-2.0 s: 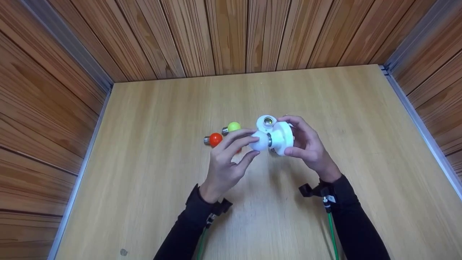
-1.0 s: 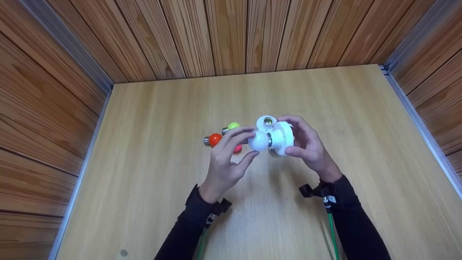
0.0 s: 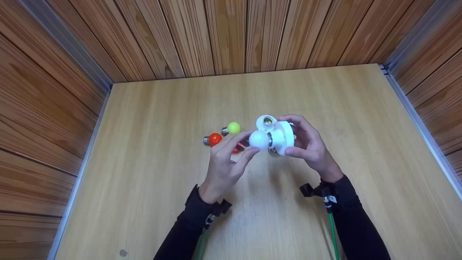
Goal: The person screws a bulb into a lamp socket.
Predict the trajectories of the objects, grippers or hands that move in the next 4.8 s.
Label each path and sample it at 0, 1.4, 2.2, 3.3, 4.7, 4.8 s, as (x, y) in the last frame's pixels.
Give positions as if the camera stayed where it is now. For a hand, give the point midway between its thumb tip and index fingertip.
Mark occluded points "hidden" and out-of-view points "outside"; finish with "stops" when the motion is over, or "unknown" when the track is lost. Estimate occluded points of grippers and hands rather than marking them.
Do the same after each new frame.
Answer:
white bulb: (259, 140) (260, 141) (260, 141) (258, 140) (275, 141) (281, 142)
large round white lamp socket: (282, 138) (282, 138) (282, 138) (274, 149) (278, 154) (284, 154)
left hand: (261, 142) (261, 143) (261, 143) (258, 141) (249, 136) (247, 135)
right hand: (285, 135) (284, 136) (283, 134) (274, 148) (279, 152) (286, 152)

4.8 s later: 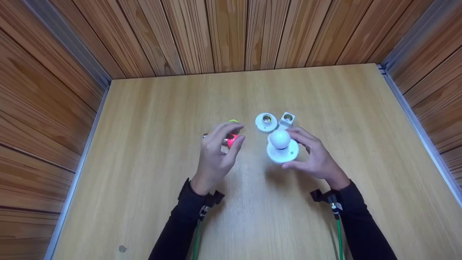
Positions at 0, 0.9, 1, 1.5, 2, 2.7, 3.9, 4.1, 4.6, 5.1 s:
white bulb: (280, 139) (292, 151) (294, 151) (304, 157) stops
large round white lamp socket: (283, 151) (300, 160) (300, 161) stops
left hand: (248, 132) (235, 136) (235, 136) (235, 139) (237, 146) (239, 145) (236, 144) (238, 144) (242, 141) (244, 142)
right hand: (285, 150) (300, 160) (300, 161) (301, 166) (302, 165) (303, 165) (306, 130) (302, 124) (293, 121) (289, 122)

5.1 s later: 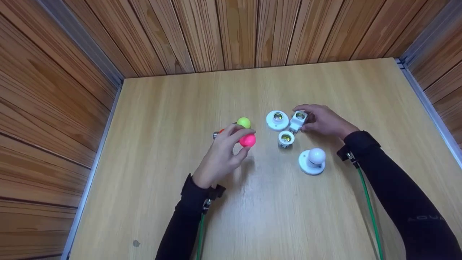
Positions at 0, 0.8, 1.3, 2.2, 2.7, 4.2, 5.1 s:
pink bulb: (248, 140) (248, 140) (246, 137) (252, 133) (253, 133) (262, 136) (262, 135)
white plug-in socket with red switch: (298, 120) (304, 123) (315, 114) (316, 121) (296, 129) (288, 134) (285, 134)
left hand: (255, 141) (256, 140) (254, 137) (254, 133) (254, 134) (265, 137) (266, 137)
right hand: (301, 120) (308, 124) (318, 115) (316, 121) (295, 130) (286, 136) (283, 136)

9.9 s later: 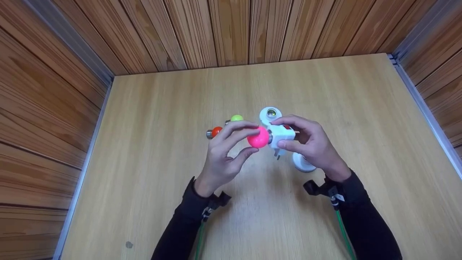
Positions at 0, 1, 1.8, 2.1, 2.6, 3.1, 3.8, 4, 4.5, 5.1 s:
left hand: (263, 141) (262, 138) (258, 134) (257, 132) (259, 136) (261, 137) stops

